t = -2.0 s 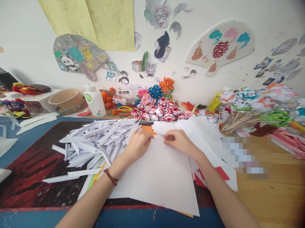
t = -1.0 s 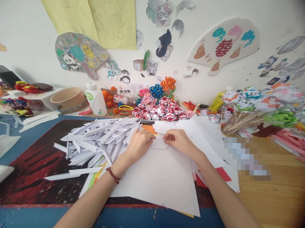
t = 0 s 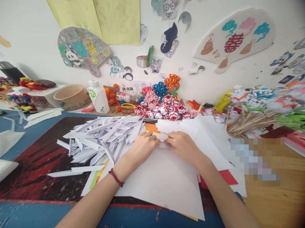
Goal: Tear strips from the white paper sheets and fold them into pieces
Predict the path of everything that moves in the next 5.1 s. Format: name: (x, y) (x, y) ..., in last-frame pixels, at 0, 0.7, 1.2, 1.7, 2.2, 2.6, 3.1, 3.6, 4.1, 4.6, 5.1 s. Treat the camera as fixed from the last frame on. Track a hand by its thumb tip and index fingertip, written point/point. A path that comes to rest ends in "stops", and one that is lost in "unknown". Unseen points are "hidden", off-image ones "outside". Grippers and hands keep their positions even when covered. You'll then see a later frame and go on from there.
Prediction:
white paper strip: (163, 144) (163, 143) (163, 143) (162, 140) (161, 147) (161, 145) (163, 145) (162, 139) (161, 126) (161, 140) (162, 142)
left hand: (157, 144)/(156, 146) (154, 144)/(155, 146) (156, 140)/(153, 141) (157, 140)/(156, 140) (162, 140)/(161, 143) (159, 139)/(158, 142) (162, 139)/(162, 140) (158, 132)/(159, 133) (166, 136)/(164, 140) (154, 138)/(155, 139) (154, 140)/(156, 141)
right hand: (172, 141)/(167, 144) (171, 143)/(167, 146) (174, 143)/(168, 142) (166, 144)/(167, 142) (163, 142)/(165, 145) (164, 142)/(163, 144) (165, 140)/(165, 142) (167, 136)/(169, 140) (171, 129)/(170, 129) (166, 137)/(167, 137) (169, 143)/(168, 142)

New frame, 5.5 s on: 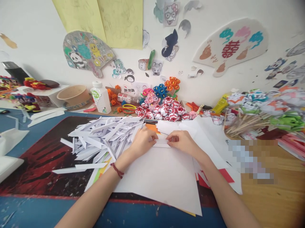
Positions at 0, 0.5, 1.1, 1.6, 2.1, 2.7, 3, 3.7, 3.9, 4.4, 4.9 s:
left hand: (154, 140)/(157, 140) (154, 139)/(161, 140) (158, 143)/(160, 143) (155, 145)/(157, 146) (155, 145)/(156, 147) (155, 143)/(152, 147) (158, 145)/(159, 144) (148, 143)/(156, 144) (146, 142)/(151, 144) (159, 144)/(158, 141) (157, 141)/(156, 143)
right hand: (169, 142)/(166, 141) (169, 141)/(164, 141) (172, 143)/(167, 145) (165, 145)/(165, 146) (167, 144)/(166, 148) (169, 146)/(166, 145) (169, 145)/(168, 144) (170, 145)/(169, 144) (170, 145)/(169, 144) (169, 144)/(167, 142) (170, 142)/(169, 145)

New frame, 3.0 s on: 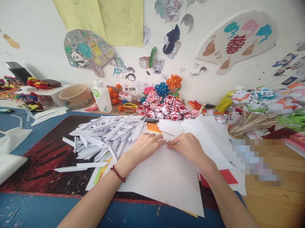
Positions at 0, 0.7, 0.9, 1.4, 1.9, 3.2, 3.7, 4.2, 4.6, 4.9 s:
white paper strip: (165, 144) (162, 144) (162, 144) (164, 141) (164, 140) (165, 135) (165, 135) (166, 136) (164, 133) (164, 132)
left hand: (158, 144)/(160, 143) (149, 143)/(157, 143) (147, 141)/(152, 144) (160, 143)/(159, 140) (158, 141)/(157, 142) (162, 137)/(160, 139) (161, 135)/(161, 138) (164, 137)/(163, 142) (160, 135)/(161, 135) (159, 132)/(161, 133)
right hand: (170, 145)/(169, 143) (171, 145)/(170, 144) (171, 145)/(170, 144) (170, 143)/(168, 141) (172, 141)/(170, 144) (169, 138)/(168, 140) (169, 138)/(168, 141) (169, 138)/(167, 140) (172, 134)/(167, 134) (174, 131)/(171, 130)

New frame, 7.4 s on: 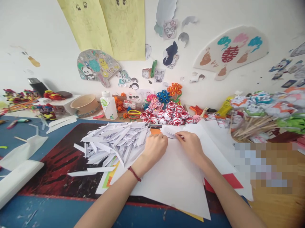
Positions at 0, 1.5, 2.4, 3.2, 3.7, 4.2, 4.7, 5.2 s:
white paper strip: (171, 132) (173, 132) (179, 126) (172, 137) (171, 137) (176, 132) (173, 134) (175, 142)
left hand: (165, 140)/(163, 143) (163, 144)/(164, 145) (166, 142)/(166, 142) (166, 133)/(165, 133) (167, 136)/(169, 133) (172, 142)/(179, 133) (174, 137)/(171, 136) (176, 140)/(173, 144)
right hand: (178, 135)/(175, 136) (175, 137)/(177, 132) (181, 130)/(182, 131) (171, 136)/(169, 138) (172, 135)/(171, 140) (178, 130)/(174, 136) (175, 134)/(174, 136) (176, 133)/(176, 131)

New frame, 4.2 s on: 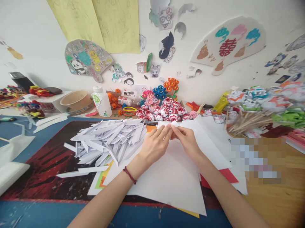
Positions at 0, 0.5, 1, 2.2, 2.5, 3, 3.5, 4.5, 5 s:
white paper strip: (172, 129) (169, 131) (171, 139) (168, 142) (168, 142) (168, 142) (168, 144) (170, 144) (175, 142)
left hand: (168, 139)/(175, 130) (170, 135)/(167, 133) (173, 137)/(169, 141) (169, 132)/(168, 137) (169, 131)/(166, 137) (169, 132)/(167, 137) (166, 130)/(166, 133) (170, 133)/(168, 139) (174, 136)/(171, 142)
right hand: (174, 127)/(170, 133) (170, 131)/(170, 133) (172, 129)/(172, 128) (172, 131)/(171, 133) (171, 131)/(170, 133) (172, 131)/(170, 134) (171, 133)/(171, 137) (173, 131)/(172, 135) (177, 127)/(176, 131)

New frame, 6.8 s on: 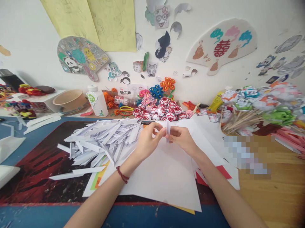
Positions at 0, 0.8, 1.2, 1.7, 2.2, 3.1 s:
white paper strip: (168, 132) (161, 138) (164, 138) (165, 137) (166, 140) (167, 143)
left hand: (164, 129)/(163, 130) (155, 128)/(155, 128) (161, 129)/(164, 127) (160, 125)/(161, 128) (162, 128)/(159, 133) (164, 130)/(160, 134)
right hand: (166, 136)/(163, 131) (162, 136)/(157, 137) (163, 135)/(165, 140) (165, 134)/(165, 140) (164, 135)/(167, 141) (163, 134)/(164, 138)

